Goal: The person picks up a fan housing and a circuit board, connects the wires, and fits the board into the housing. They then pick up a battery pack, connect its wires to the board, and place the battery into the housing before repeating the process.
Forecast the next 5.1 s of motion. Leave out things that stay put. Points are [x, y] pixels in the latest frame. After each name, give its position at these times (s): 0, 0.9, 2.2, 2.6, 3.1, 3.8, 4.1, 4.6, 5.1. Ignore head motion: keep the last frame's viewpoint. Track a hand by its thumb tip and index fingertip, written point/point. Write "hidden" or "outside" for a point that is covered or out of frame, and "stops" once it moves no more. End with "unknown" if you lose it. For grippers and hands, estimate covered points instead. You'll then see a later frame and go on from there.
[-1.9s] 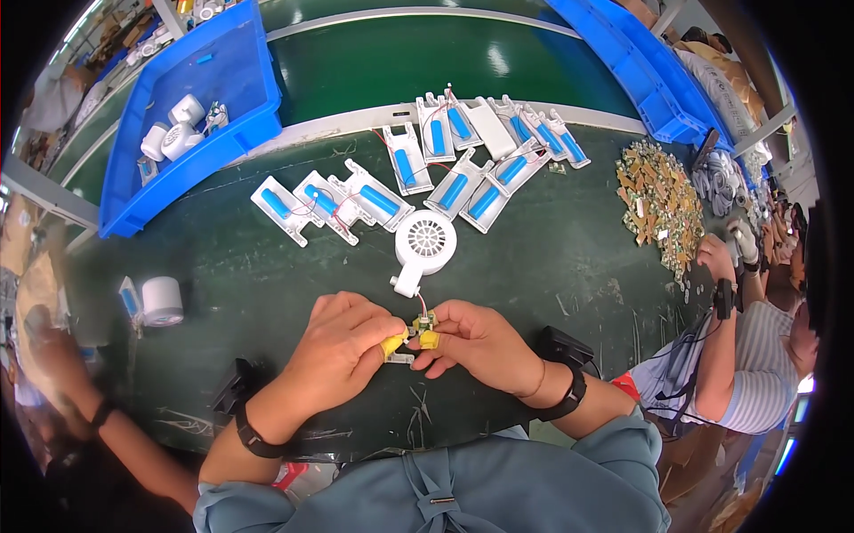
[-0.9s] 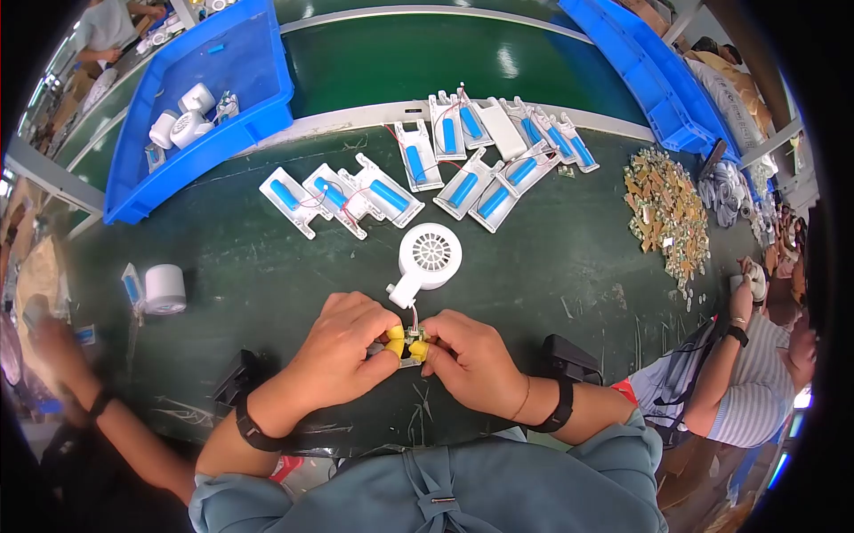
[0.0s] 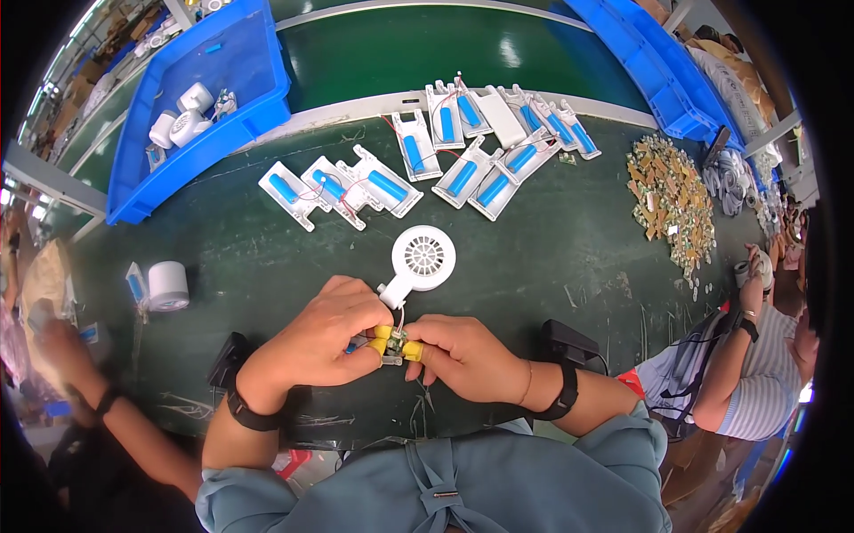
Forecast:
white fan head with wired circuit board: [423, 256] [423, 260] [429, 287] [402, 281] [279, 295] [150, 243] stops
white fan head with wired circuit board: hidden [559, 209] [559, 209] [559, 209] [559, 209] [510, 291] [534, 246] [525, 242] [473, 237]
white holder with blue battery: [363, 350] [363, 350] hidden [348, 360] [233, 347] [133, 308] stops
white holder with blue battery: [287, 195] [287, 195] [287, 195] [287, 195] [287, 195] [287, 195] [287, 195] [287, 219] [312, 267]
left hand: [371, 349]/[381, 333] [372, 352]/[382, 336] [377, 319]/[390, 298] [351, 287]/[359, 288] [239, 294]/[239, 290] [298, 275]/[302, 249] [311, 280]/[317, 254] [285, 269]/[288, 235] [317, 253]/[325, 234]
right hand: [417, 350]/[399, 342] [413, 352]/[396, 349] [411, 364]/[403, 363] [411, 363]/[399, 356] [420, 342]/[412, 335] [515, 315]/[515, 259] [507, 333]/[519, 301] [557, 330]/[558, 312] [443, 315]/[423, 306]

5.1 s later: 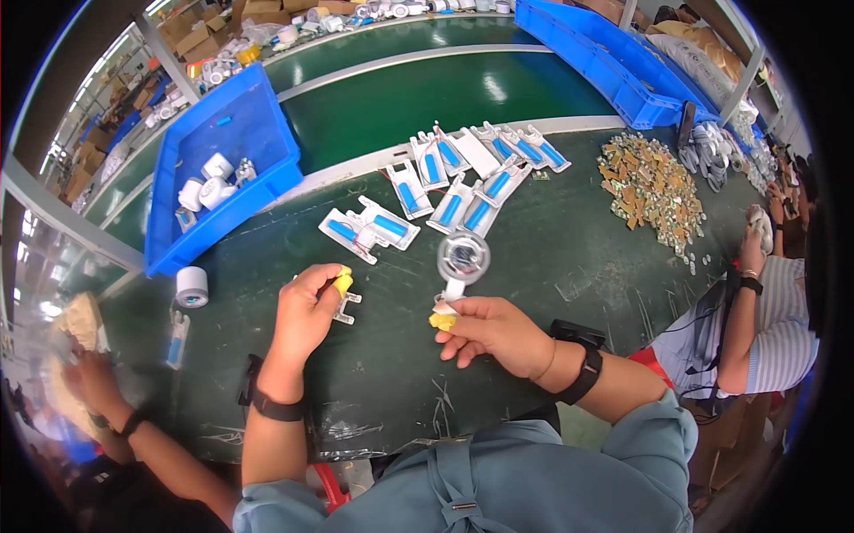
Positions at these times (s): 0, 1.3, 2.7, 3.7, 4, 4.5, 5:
white fan head with wired circuit board: [463, 256] [426, 251] [435, 243] [429, 259] [430, 256] [419, 264] [418, 265]
white holder with blue battery: [334, 301] hidden [385, 363] [384, 354] stops
left hand: [336, 289]/[341, 272] [392, 337]/[389, 324] [373, 356]/[392, 337] [390, 349]/[399, 331] [402, 349]/[409, 331] [391, 352]/[398, 332] [396, 356]/[401, 336]
right hand: [447, 324]/[432, 321] [404, 324]/[408, 331] [435, 328]/[424, 321] [427, 345]/[421, 344] [427, 342]/[422, 344] [428, 346]/[413, 346] [431, 346]/[424, 353]

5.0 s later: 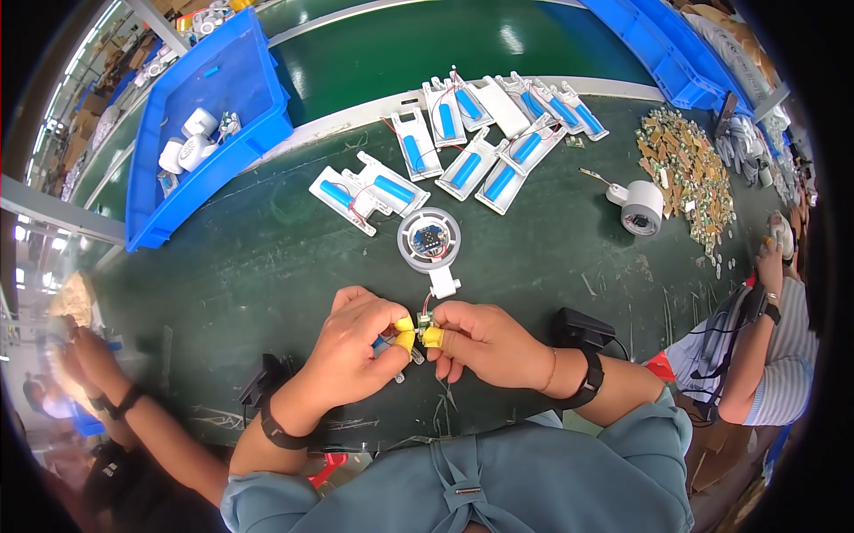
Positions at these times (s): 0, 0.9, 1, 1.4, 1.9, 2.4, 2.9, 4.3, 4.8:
white fan head with wired circuit board: [428, 240] [430, 241] [430, 242] [426, 244] [428, 258] [425, 263] [171, 293] stops
white fan head with wired circuit board: [642, 209] [642, 209] [642, 209] [642, 209] [642, 209] [642, 209] [642, 209] [642, 209] [506, 275]
white holder with blue battery: [383, 346] [382, 348] [384, 349] [384, 350] [366, 350] [271, 346] [182, 334] stops
white holder with blue battery: [340, 197] [340, 197] [340, 197] [340, 197] [340, 197] [340, 197] [340, 197] [340, 194] [361, 349]
white holder with blue battery: [391, 188] [391, 188] [391, 188] [391, 188] [391, 188] [391, 188] [391, 188] [391, 188] [373, 263]
left hand: [398, 345]/[404, 325] [395, 350]/[406, 329] [397, 350]/[407, 329] [398, 348]/[411, 330] [386, 353]/[397, 338] [386, 359]/[398, 342] [401, 317]/[389, 241] [351, 244]/[349, 198] [346, 357]/[359, 319]
right hand: [438, 336]/[429, 342] [435, 338]/[423, 340] [436, 337]/[424, 339] [439, 341]/[430, 337] [427, 352]/[404, 353] [427, 357]/[408, 364] [423, 378]/[413, 379] [564, 183]/[561, 176] [468, 350]/[457, 339]

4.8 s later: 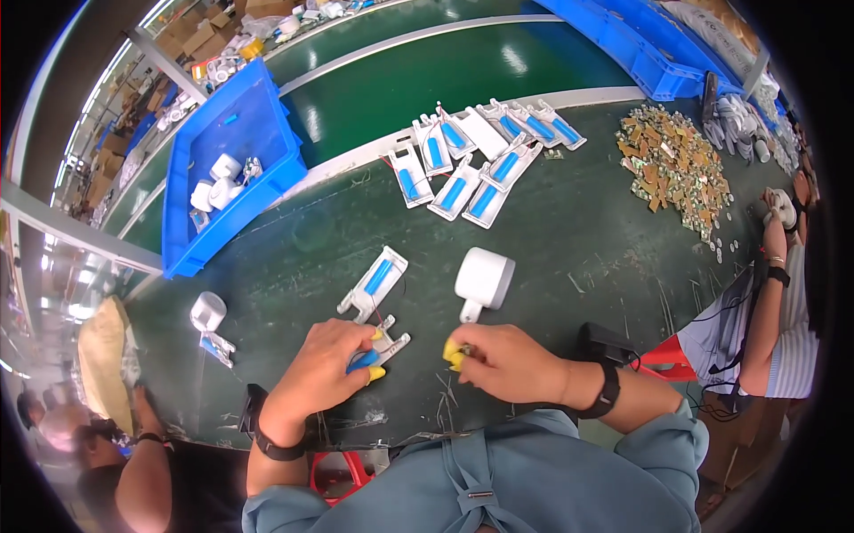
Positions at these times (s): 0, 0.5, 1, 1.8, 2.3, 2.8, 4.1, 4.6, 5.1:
white fan head with wired circuit board: [484, 278] [470, 254] [470, 254] [471, 266] [470, 267] [468, 268] [460, 282] [456, 281] [441, 292]
white holder with blue battery: [370, 356] [376, 334] [376, 334] [400, 341] [400, 343] [404, 348] hidden hidden hidden
white holder with blue battery: [375, 280] [364, 268] [345, 245] stops
left hand: [358, 364]/[367, 330] [347, 315]/[358, 295] [365, 303]/[368, 285] [403, 344]/[416, 326] [405, 348]/[412, 328] [409, 351]/[413, 330] [398, 360]/[410, 343] [395, 361]/[409, 343] [364, 357]/[375, 340]
right hand: [465, 352]/[455, 343] [428, 325]/[417, 312] [445, 330]/[419, 295] [445, 339]/[435, 341] [444, 341]/[432, 337] [447, 344]/[435, 340] [442, 351]/[426, 355] [437, 350]/[429, 359] [433, 363]/[428, 369]

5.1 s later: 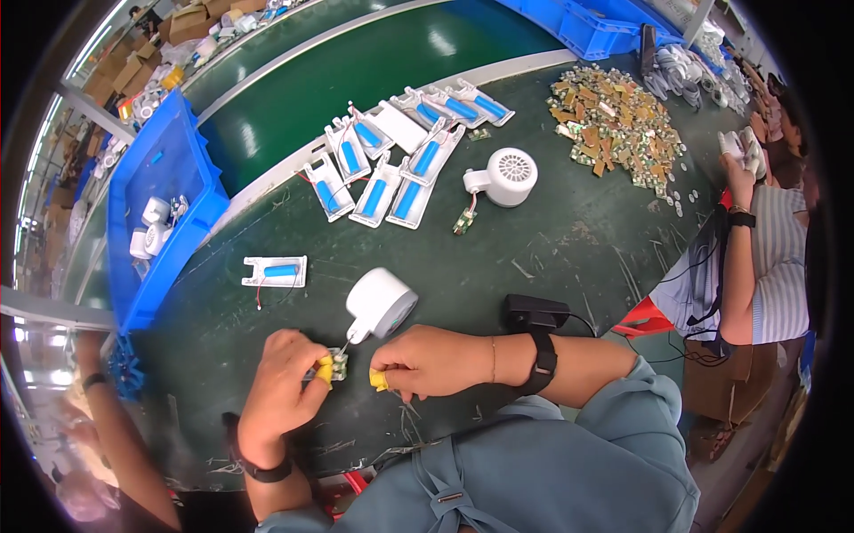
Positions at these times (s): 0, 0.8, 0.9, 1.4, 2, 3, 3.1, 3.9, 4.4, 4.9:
white fan head with wired circuit board: [382, 302] [206, 393] stops
white fan head with wired circuit board: [510, 176] [512, 175] [511, 178] [420, 276] [409, 274] [409, 273] [410, 273] [410, 277] stops
white holder with blue battery: [276, 270] [277, 273] [285, 286] [326, 304] [342, 324] [345, 371] [347, 371] [356, 375] stops
left hand: [319, 381]/[325, 363] [275, 330]/[269, 310] [299, 351]/[301, 332] [345, 357]/[358, 342] [338, 357]/[338, 342] [361, 360]/[361, 343] stops
right hand: [388, 377]/[385, 382] [468, 228]/[461, 228] [462, 233]/[455, 237] [405, 354]/[412, 365] [384, 353]/[385, 356] [395, 349]/[386, 346] stops

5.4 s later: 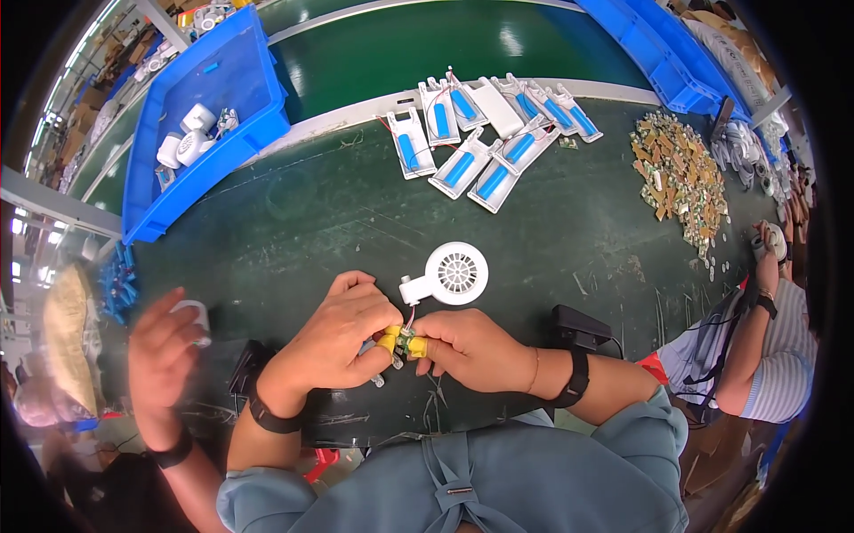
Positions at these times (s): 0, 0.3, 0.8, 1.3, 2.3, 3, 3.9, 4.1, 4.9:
white fan head with wired circuit board: [456, 273] [453, 274] [451, 276] [422, 279] [164, 291] stops
white fan head with wired circuit board: hidden hidden hidden [587, 201] [587, 201] [587, 201] [527, 245] [452, 240] [450, 240]
white holder with blue battery: [368, 350] [376, 354] [358, 344] [355, 347] [208, 329] stops
white holder with blue battery: [492, 184] [492, 184] [492, 184] [492, 184] [492, 184] [381, 306] [377, 343] [390, 337] [399, 347]
left hand: [382, 346]/[393, 331] [385, 349]/[397, 334] [366, 332]/[380, 304] [380, 282]/[388, 267] [441, 246]/[466, 209] [328, 327]/[345, 299] [371, 314]/[373, 301] [379, 310]/[384, 293] [388, 327]/[392, 305]
right hand: [427, 345]/[416, 350] [427, 345]/[422, 350] [423, 355]/[409, 350] [414, 359]/[404, 351] [406, 356]/[397, 355] [550, 297]/[564, 266] [493, 297]/[475, 290] [422, 303]/[407, 302] [423, 316]/[407, 317]

